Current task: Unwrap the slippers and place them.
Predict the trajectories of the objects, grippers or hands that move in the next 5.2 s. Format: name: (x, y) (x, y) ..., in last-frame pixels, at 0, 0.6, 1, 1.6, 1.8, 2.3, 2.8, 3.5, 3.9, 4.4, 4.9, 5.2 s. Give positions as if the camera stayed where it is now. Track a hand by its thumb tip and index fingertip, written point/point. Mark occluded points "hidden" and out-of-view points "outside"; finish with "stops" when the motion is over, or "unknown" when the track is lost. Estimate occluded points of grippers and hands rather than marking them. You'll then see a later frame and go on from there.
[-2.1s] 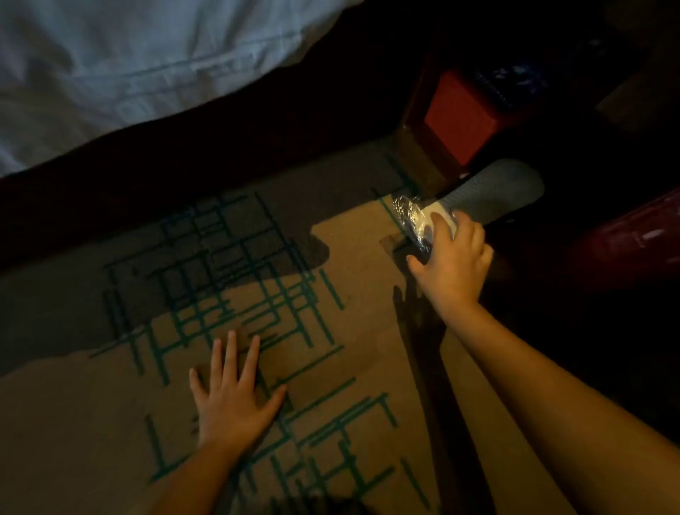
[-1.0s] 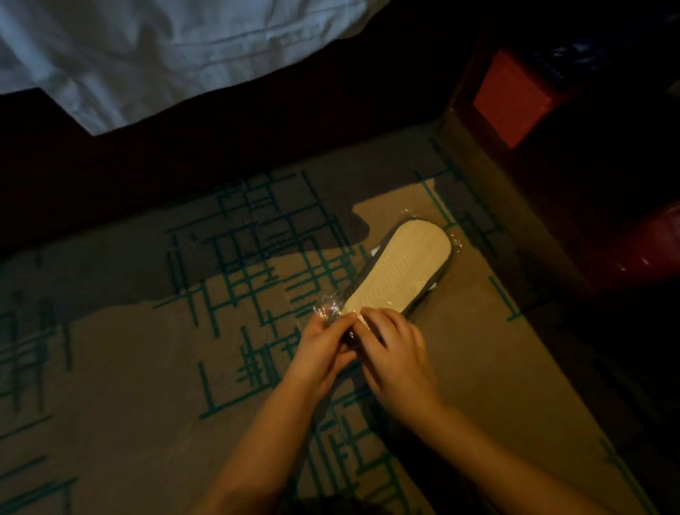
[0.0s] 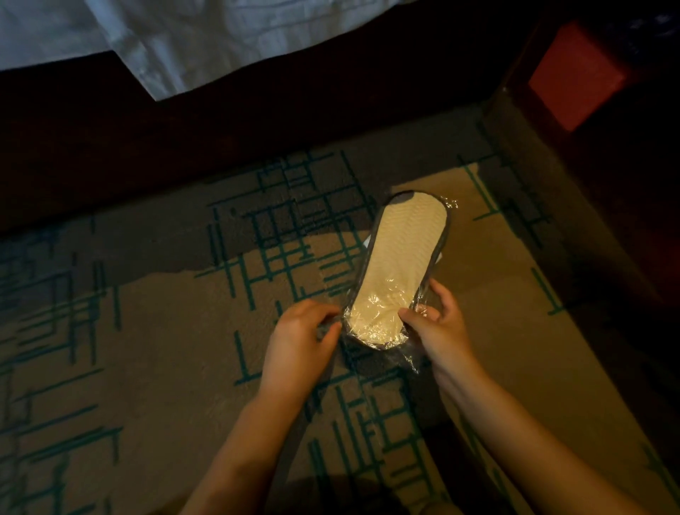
white slipper with grey trim: (397, 268) (401, 249) (327, 280) (270, 279) (269, 278) (309, 290) (322, 239) (285, 260) (293, 287) (336, 279) (338, 280) (314, 290)
white slipper with grey trim: hidden hidden hidden hidden hidden hidden hidden hidden (311, 322) (352, 289) (357, 282) (352, 289)
clear plastic wrapper: (394, 279) (396, 265) (330, 288) (286, 283) (286, 283) (182, 292) (180, 319) (147, 294) (138, 295) stops
left hand: (338, 322)/(342, 307) (308, 338)/(314, 325) (326, 325)/(329, 310) (297, 316)/(296, 302) (296, 316)/(295, 300) (223, 311)/(221, 307) (189, 335)/(195, 337) (192, 369)/(181, 350) (243, 335)/(232, 282) (288, 352)/(289, 324) (350, 356)/(339, 325) (304, 352)/(304, 329)
right hand: (397, 312)/(422, 278) (408, 301)/(428, 262) (370, 321)/(370, 265) (353, 317)/(356, 310) (355, 312)/(357, 300) (403, 294)/(403, 288) (406, 276)/(406, 272) (373, 288)/(369, 276) (383, 292)/(376, 278) (406, 247)/(392, 250) (339, 338)/(352, 289) (365, 335)/(370, 301)

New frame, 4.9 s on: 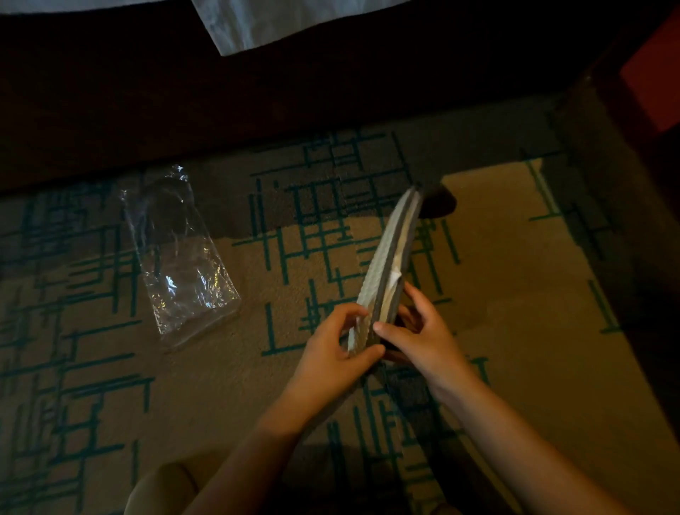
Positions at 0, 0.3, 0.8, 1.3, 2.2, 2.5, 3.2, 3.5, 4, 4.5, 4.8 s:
white slipper with grey trim: (380, 265) (355, 273) (416, 359) (416, 359) (403, 280) (403, 278) (393, 237) (389, 216) (388, 206) stops
white slipper with grey trim: (399, 271) (392, 278) (435, 243) (351, 254) (338, 291) (339, 288) (333, 251) (329, 235) (326, 223) (325, 217) (325, 217)
left hand: (384, 346)/(376, 312) (336, 334)/(340, 311) (375, 333)/(380, 330) (328, 328)/(333, 308) (352, 383)/(349, 326) (347, 387)/(339, 332) (343, 335)/(335, 297) (344, 315)/(329, 280) (341, 300)/(326, 264) (340, 292)/(325, 258) (339, 293)/(325, 258)
right hand: (374, 325)/(392, 277) (401, 327)/(409, 292) (469, 307)/(478, 284) (412, 314)/(411, 290) (413, 365)/(392, 316) (423, 380)/(405, 334) (410, 313)/(391, 283) (405, 291)/(386, 263) (399, 278)/(383, 254) stops

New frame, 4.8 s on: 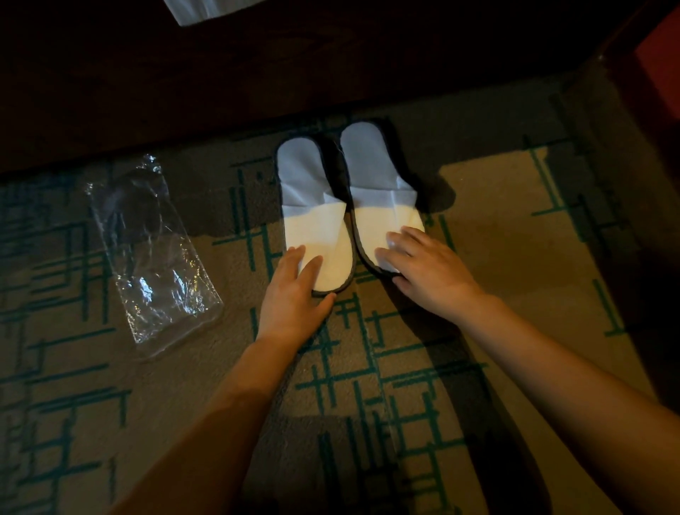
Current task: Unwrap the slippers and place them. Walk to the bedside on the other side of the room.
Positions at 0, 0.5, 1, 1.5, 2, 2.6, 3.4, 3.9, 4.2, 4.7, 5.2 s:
left hand: (330, 297)/(314, 258) (316, 318)/(315, 289) unknown
right hand: (395, 276)/(378, 250) (394, 305)/(405, 297) unknown

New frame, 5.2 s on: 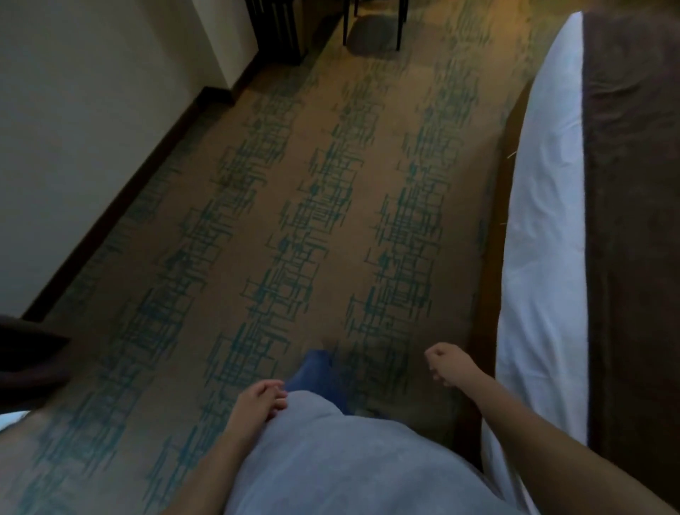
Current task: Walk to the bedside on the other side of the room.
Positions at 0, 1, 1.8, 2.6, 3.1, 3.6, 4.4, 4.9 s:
left hand: (274, 392)/(284, 392) (351, 115)/(356, 118) (401, 6)/(399, 16) outside outside outside outside outside
right hand: (429, 355)/(425, 363) (460, 165)/(458, 162) (488, 48)/(483, 49) outside outside outside outside outside

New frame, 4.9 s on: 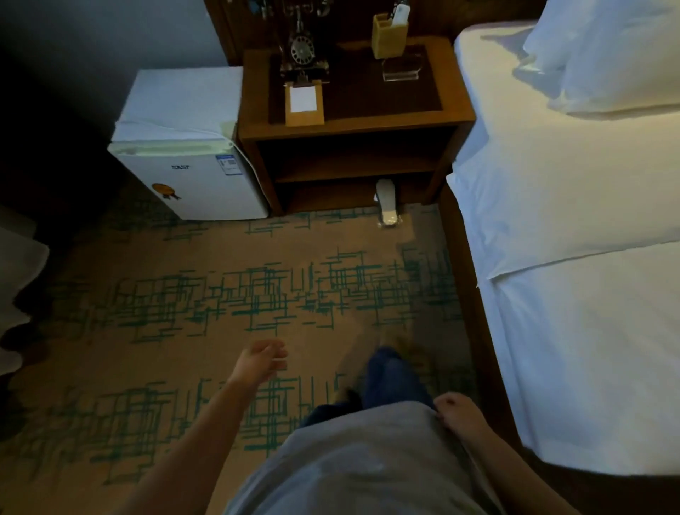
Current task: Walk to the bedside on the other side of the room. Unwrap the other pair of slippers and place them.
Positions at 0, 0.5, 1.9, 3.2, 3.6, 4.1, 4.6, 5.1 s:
white slipper with grey trim: (387, 202) (387, 202) (387, 202) (380, 210) (368, 225) (361, 234) (356, 238) (347, 235)
clear plastic wrapper: (387, 206) (387, 206) (387, 206) (379, 212) (367, 228) (359, 235) (355, 238) (350, 238)
left hand: (275, 343)/(286, 345) (312, 290)/(320, 288) (340, 245)/(336, 247) (361, 236)/(354, 225) (366, 247)/(360, 234) (356, 252)/(358, 248) (354, 251)/(354, 250) (346, 245)/(346, 245)
right hand: (438, 406)/(434, 418) (436, 261)/(432, 269) (388, 245)/(389, 246) (378, 240)/(377, 226) (367, 261)/(366, 245) (360, 256)/(359, 251) (357, 259)/(357, 259) (363, 269)/(361, 268)

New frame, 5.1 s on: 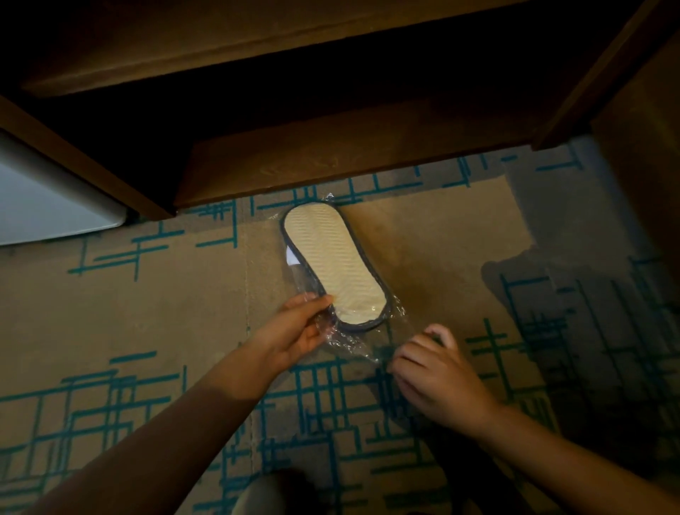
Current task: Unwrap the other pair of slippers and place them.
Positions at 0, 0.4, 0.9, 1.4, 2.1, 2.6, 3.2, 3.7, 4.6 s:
white slipper with grey trim: (334, 264) (306, 252) (301, 244) (301, 260) (358, 243) (342, 237) (343, 267) (377, 275) (378, 285)
white slipper with grey trim: hidden hidden hidden hidden (329, 269) (316, 265) (322, 302) (373, 301) (399, 308)
clear plastic wrapper: (340, 280) (312, 262) (295, 251) (271, 260) (212, 295) (219, 291) (182, 266) stops
left hand: (333, 299)/(333, 299) (325, 293)/(321, 295) (317, 280)/(324, 285) (287, 280)/(285, 283) (214, 304)/(236, 313) (283, 359)/(284, 321) (263, 316)/(248, 266) (309, 314)/(314, 294) (326, 313)/(334, 300)
right hand: (397, 379)/(391, 376) (380, 325)/(375, 314) (367, 288)/(371, 278) (381, 299)/(384, 280) (438, 285)/(441, 271) (428, 284)/(425, 269) (435, 294)/(434, 281) (467, 261)/(454, 270) (377, 329)/(400, 307)

